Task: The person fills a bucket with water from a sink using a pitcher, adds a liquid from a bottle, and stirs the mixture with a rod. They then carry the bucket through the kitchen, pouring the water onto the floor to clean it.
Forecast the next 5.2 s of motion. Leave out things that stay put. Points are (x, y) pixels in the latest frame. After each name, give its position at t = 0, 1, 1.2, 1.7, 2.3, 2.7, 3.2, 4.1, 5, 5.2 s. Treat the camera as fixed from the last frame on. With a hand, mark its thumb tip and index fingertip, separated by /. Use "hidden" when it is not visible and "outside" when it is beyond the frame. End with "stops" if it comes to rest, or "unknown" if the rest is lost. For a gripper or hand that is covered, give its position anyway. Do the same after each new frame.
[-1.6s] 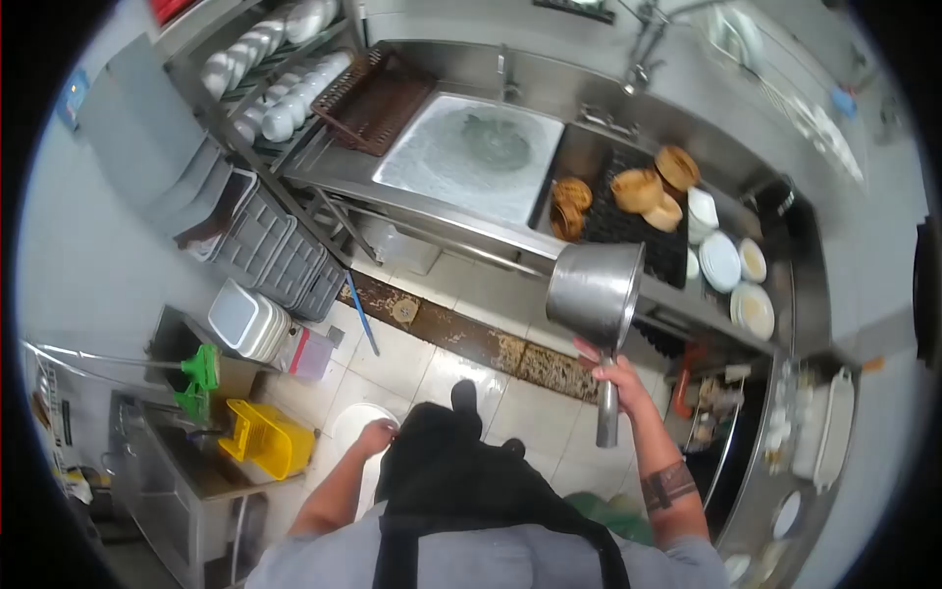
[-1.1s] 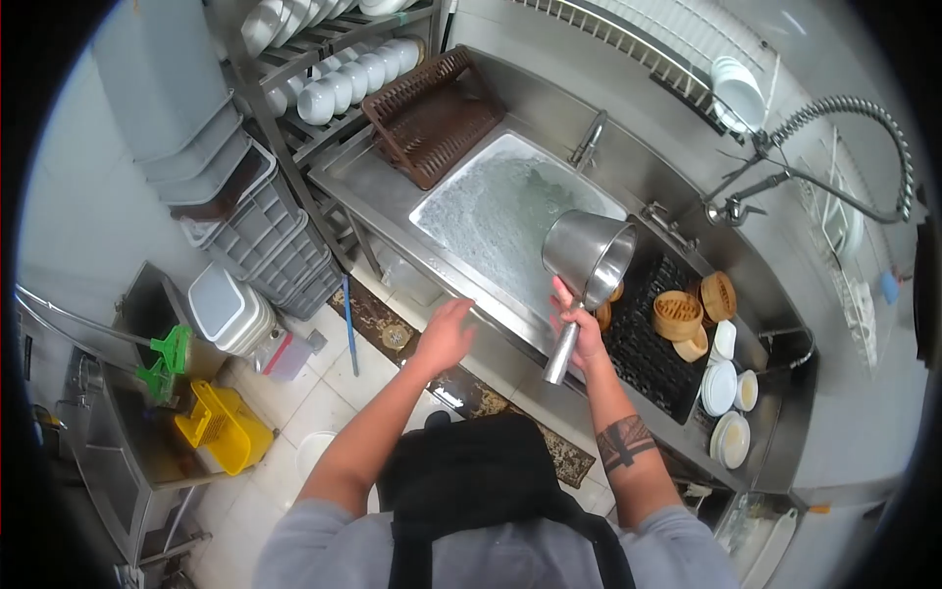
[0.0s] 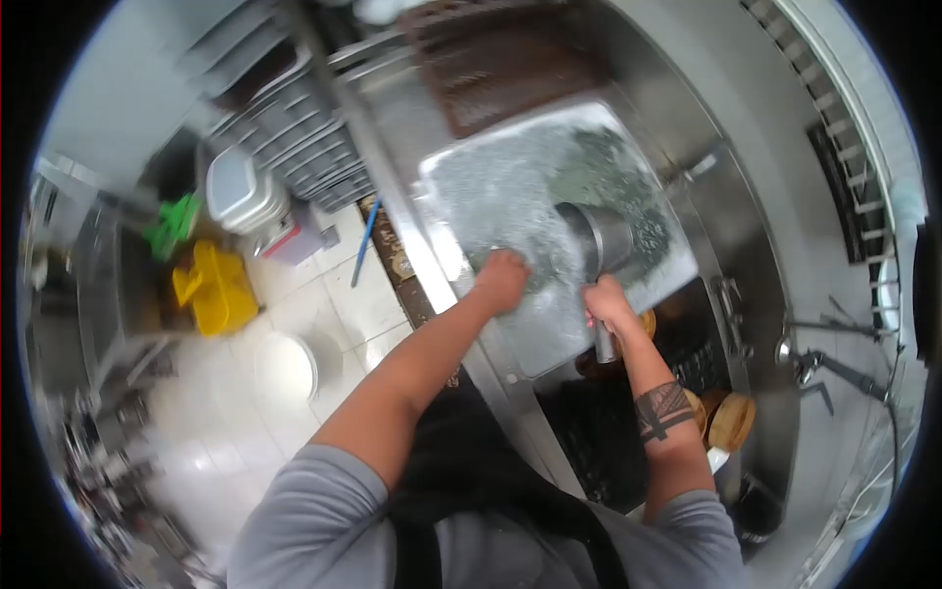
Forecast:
steel pitcher with long handle: (596, 241) (200, 393) (190, 401) (111, 361) (569, 214) (552, 324) (315, 393) (102, 359) (492, 326) (564, 314)
left hand: (519, 285)/(524, 274) (392, 554)/(394, 554) (409, 552)/(412, 550) (423, 562)/(424, 561) (466, 556)/(470, 556) (425, 566)/(425, 564) (389, 557)/(387, 553) (419, 572)/(421, 567) (423, 571)/(423, 566) (402, 565)/(401, 559)
right hand: (585, 289)/(589, 297) (234, 411)/(243, 420) (219, 412)/(225, 418) (152, 374)/(148, 356) (583, 258)/(590, 242) (554, 316)/(567, 320) (378, 412)/(393, 428) (158, 384)/(147, 352) (576, 341)/(564, 331) (579, 318)/(591, 331)

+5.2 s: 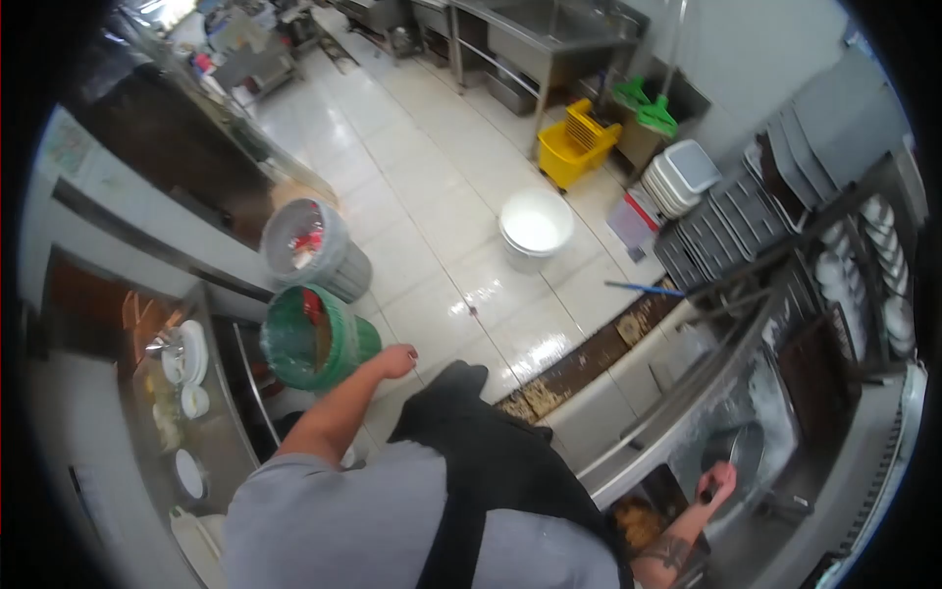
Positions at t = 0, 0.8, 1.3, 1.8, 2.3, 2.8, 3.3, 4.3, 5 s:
steel pitcher with long handle: (734, 454) (758, 204) (808, 159) (725, 477) (752, 448) (822, 284) (742, 143) (712, 455) (807, 274)
left hand: (413, 362)/(415, 359) (364, 404)/(368, 407) (374, 393)/(377, 395) (370, 404)/(369, 405) (421, 364)/(424, 362) (372, 394)/(374, 398) (363, 413)/(367, 414) (393, 386)/(393, 386) (376, 383)/(378, 386)
right hand: (732, 464)/(728, 474) (762, 232)/(768, 236) (793, 224)/(807, 206) (702, 479)/(701, 482) (754, 465)/(750, 474) (832, 306)/(837, 318) (739, 186)/(740, 190) (705, 460)/(706, 466) (810, 312)/(814, 323)

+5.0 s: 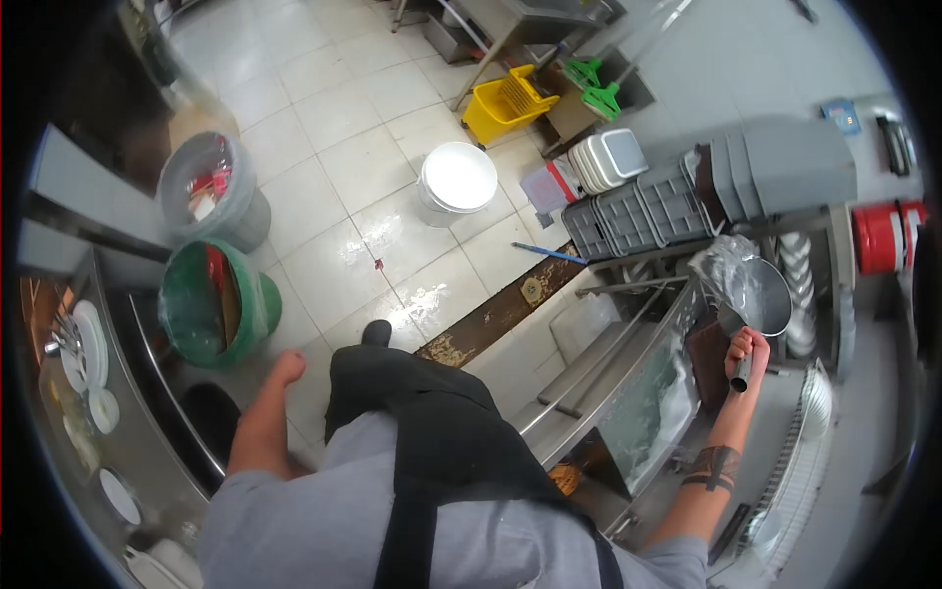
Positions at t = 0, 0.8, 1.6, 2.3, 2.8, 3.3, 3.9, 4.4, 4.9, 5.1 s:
steel pitcher with long handle: (754, 299) (790, 237) (646, 413) (740, 262) (727, 147) (696, 392) (654, 406) (734, 295) (683, 166) (676, 123)
left hand: (301, 359)/(303, 362) (296, 365)/(301, 368) (347, 346)/(348, 339) (290, 379)/(293, 381) (297, 399)/(300, 400) (308, 386)/(310, 386) (351, 349)/(352, 346) (315, 369)/(315, 369) (292, 381)/(296, 383) (295, 368)/(300, 368)
right hand: (750, 327)/(753, 336) (764, 277)/(777, 267) (645, 420)/(645, 425) (741, 286)/(744, 295) (709, 192)/(713, 191) (674, 407)/(674, 410) (653, 420)/(653, 423) (737, 328)/(733, 328) (677, 199)/(679, 203) (659, 179)/(662, 178)

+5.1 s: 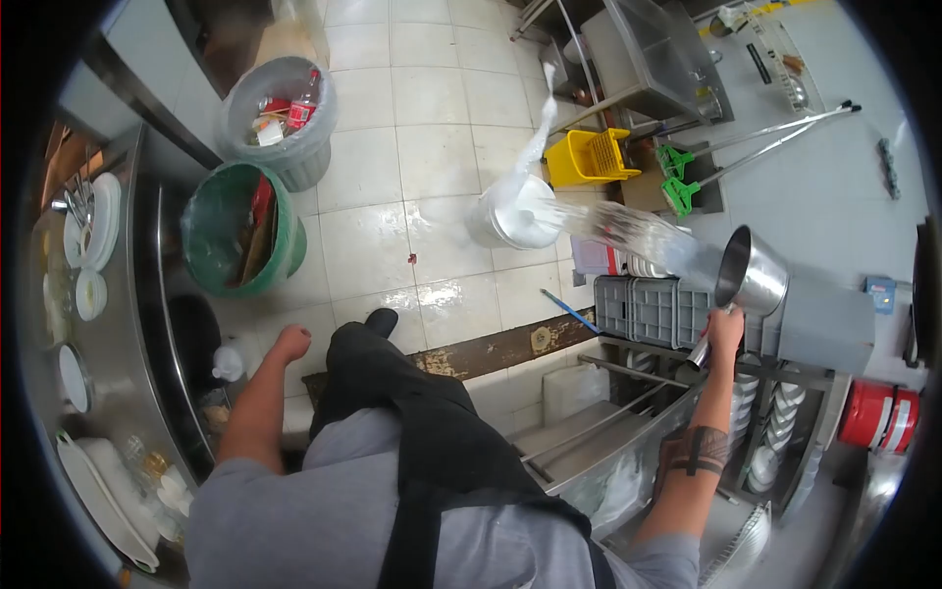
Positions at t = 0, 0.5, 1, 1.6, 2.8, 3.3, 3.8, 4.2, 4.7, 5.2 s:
steel pitcher with long handle: (752, 272) (656, 466) hidden hidden hidden hidden hidden hidden hidden hidden
white plastic bucket: (520, 214) (520, 214) (520, 214) (535, 203) (554, 211) (556, 233) (573, 244) (563, 240) (528, 218) (517, 213)
blue rod: (570, 311) (570, 311) (570, 311) (570, 311) (570, 311) (570, 311) (577, 291) (563, 310) (556, 353) (588, 317)
left hand: (306, 339)/(311, 339) (337, 282)/(333, 284) (484, 206)/(475, 216) (502, 188)/(505, 200) (542, 186)/(538, 188) (555, 192)/(551, 197) (572, 219)/(566, 222) (566, 206)/(560, 211) (528, 182)/(521, 175) (518, 206)/(521, 192)
right hand: (716, 314)/(719, 314) (654, 464)/(650, 461) (666, 402)/(667, 411) (510, 178)/(520, 185) (559, 272)/(552, 272) (567, 293)/(560, 292) (575, 288)/(581, 283) (566, 298)/(566, 294) (568, 348)/(574, 345) (603, 306)/(603, 303)

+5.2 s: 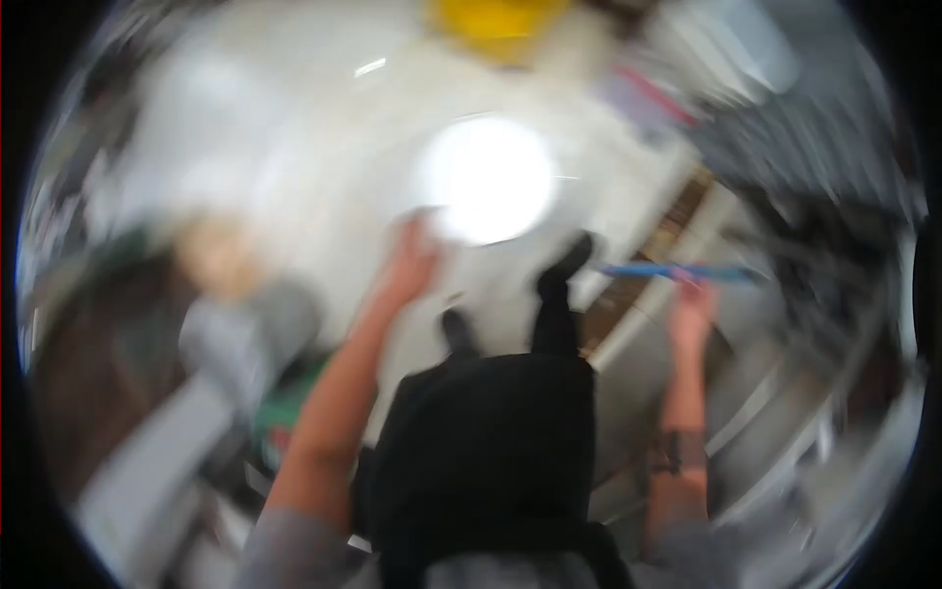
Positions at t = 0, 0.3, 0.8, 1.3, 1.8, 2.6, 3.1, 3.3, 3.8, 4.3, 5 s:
white plastic bucket: (487, 180) (487, 180) (487, 180) (487, 180) (487, 180) (487, 180) (478, 185) (476, 181) (460, 170) (457, 245) (455, 191)
blue rod: (680, 272) (412, 345) (299, 518) (220, 497) (190, 398) (222, 381) stops
left hand: (436, 252)/(424, 221) (375, 407)/(357, 382) (308, 548)/(302, 548) (223, 520)/(210, 512) (206, 396)/(196, 384) (393, 159)/(405, 159) (441, 111)/(452, 131) (427, 117)/(429, 137) (381, 259)/(390, 265) (382, 260)/(403, 265) (403, 236)/(414, 240)
right hand: (689, 280)/(687, 268) (407, 338)/(409, 327) (346, 456)/(351, 440) (526, 384)/(532, 381) (464, 396)/(467, 394) (421, 282)/(424, 281) (384, 190)/(401, 177) (384, 182)/(416, 172) (429, 163)/(436, 187) (391, 213)/(412, 235) (448, 154)/(465, 164)

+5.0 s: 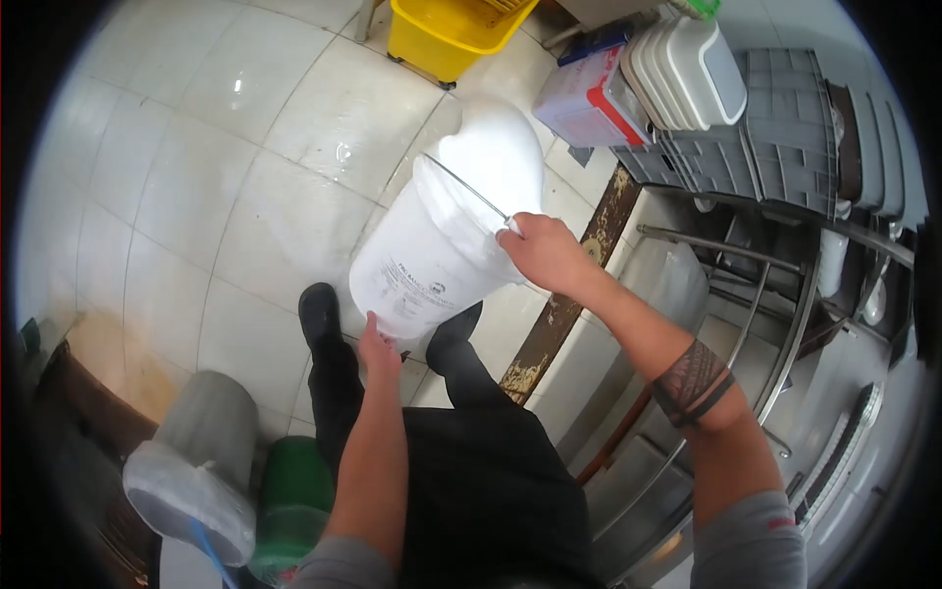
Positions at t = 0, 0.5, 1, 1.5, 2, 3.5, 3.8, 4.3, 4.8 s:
white plastic bucket: (437, 250) (440, 238) (500, 252) (628, 259) (634, 274) (587, 383) (561, 393) (527, 453) (528, 482)
left hand: (370, 313)/(381, 313) (356, 306)/(367, 304) (395, 285)/(404, 287) (561, 261)/(561, 268) (557, 256)/(552, 268) (571, 317)/(558, 317) (560, 324)/(542, 315) (548, 413)/(534, 404) (550, 435)/(535, 425)
right hand: (509, 233)/(522, 242) (508, 255)/(517, 263) (588, 261)/(584, 267) (695, 267)/(689, 266) (695, 291)/(686, 292) (623, 419)/(613, 418) (583, 434)/(575, 431) (539, 484)/(534, 482) (549, 515)/(542, 513)

